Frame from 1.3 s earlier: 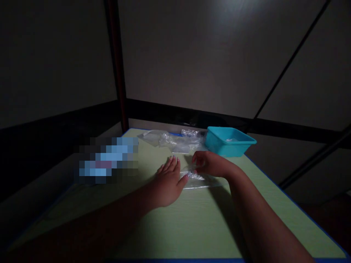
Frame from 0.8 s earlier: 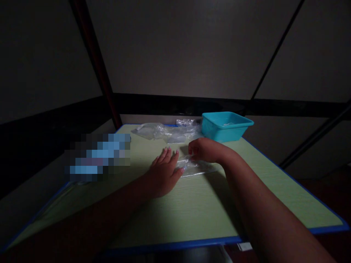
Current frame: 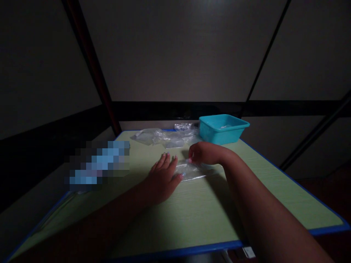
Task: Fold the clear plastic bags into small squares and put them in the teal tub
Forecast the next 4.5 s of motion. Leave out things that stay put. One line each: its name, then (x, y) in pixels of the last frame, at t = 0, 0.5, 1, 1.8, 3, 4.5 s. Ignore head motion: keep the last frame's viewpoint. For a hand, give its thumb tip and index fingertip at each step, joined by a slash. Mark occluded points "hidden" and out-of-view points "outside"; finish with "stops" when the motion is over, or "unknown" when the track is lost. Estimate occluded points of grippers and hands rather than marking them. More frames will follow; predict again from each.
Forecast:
right hand: (192, 162)/(191, 160) (189, 164)/(189, 161) (192, 163)/(193, 167) (190, 163)/(187, 163) (200, 154)/(205, 156) (192, 168)/(191, 166)

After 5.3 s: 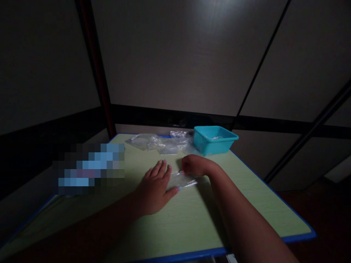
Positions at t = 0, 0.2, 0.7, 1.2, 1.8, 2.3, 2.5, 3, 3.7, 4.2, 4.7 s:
clear plastic bag: (182, 180) (183, 180) (183, 179) (184, 178) (183, 177) (185, 177) (183, 177) (181, 179) (173, 174) (165, 183) (173, 178)
right hand: (185, 173)/(184, 172) (186, 174)/(186, 173) (186, 171)/(187, 169) (193, 168)/(192, 168) (194, 164)/(200, 165) (191, 153)/(199, 153) (180, 159)/(184, 157) (188, 194)/(187, 176) (179, 181)/(175, 165) (176, 180)/(173, 165) (176, 180)/(175, 163)

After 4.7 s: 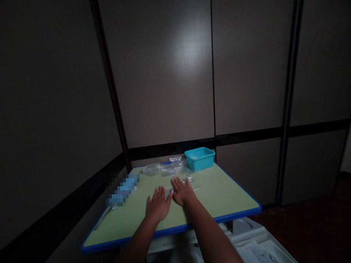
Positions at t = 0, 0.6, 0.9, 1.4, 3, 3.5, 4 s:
left hand: (171, 193)/(164, 187) (166, 203)/(166, 191) (165, 203)/(164, 194) (164, 202)/(163, 193) (145, 186)/(147, 189) (159, 191)/(159, 193) (159, 188)/(158, 189)

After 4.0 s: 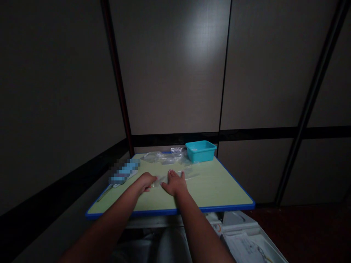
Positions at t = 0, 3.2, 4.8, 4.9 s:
clear plastic bag: (167, 178) (179, 175) stops

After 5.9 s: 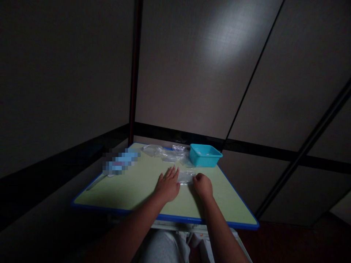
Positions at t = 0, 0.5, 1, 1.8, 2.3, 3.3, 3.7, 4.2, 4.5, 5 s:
clear plastic bag: (185, 178) (187, 178) (188, 178) (189, 178) (184, 179) (184, 180) (185, 181) (185, 180) (187, 178) (179, 171)
left hand: (178, 183)/(180, 169) (180, 184)/(184, 175) (183, 186)/(187, 179) (183, 188)/(188, 182) (184, 189)/(187, 185) (183, 189)/(186, 187) (183, 188)/(182, 190) (182, 186)/(186, 184) (181, 179)/(184, 179) (165, 158)/(170, 163)
right hand: (195, 178)/(195, 181) (197, 178)/(197, 182) (197, 178)/(197, 180) (200, 178)/(198, 179) (186, 179)/(186, 172) (185, 180)/(193, 172) unknown

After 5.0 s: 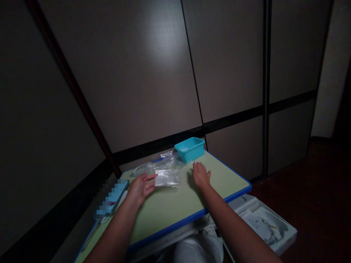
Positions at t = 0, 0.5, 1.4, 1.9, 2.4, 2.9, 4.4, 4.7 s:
clear plastic bag: (167, 178) (160, 198) (162, 197) (161, 195) (160, 196) (163, 191) stops
right hand: (196, 163)/(193, 165) (187, 169)/(187, 169) (170, 193)/(163, 183) (169, 198)/(168, 200) (169, 202)/(163, 201) (168, 199)/(162, 200) (167, 196)/(163, 195) (168, 195)/(166, 196)

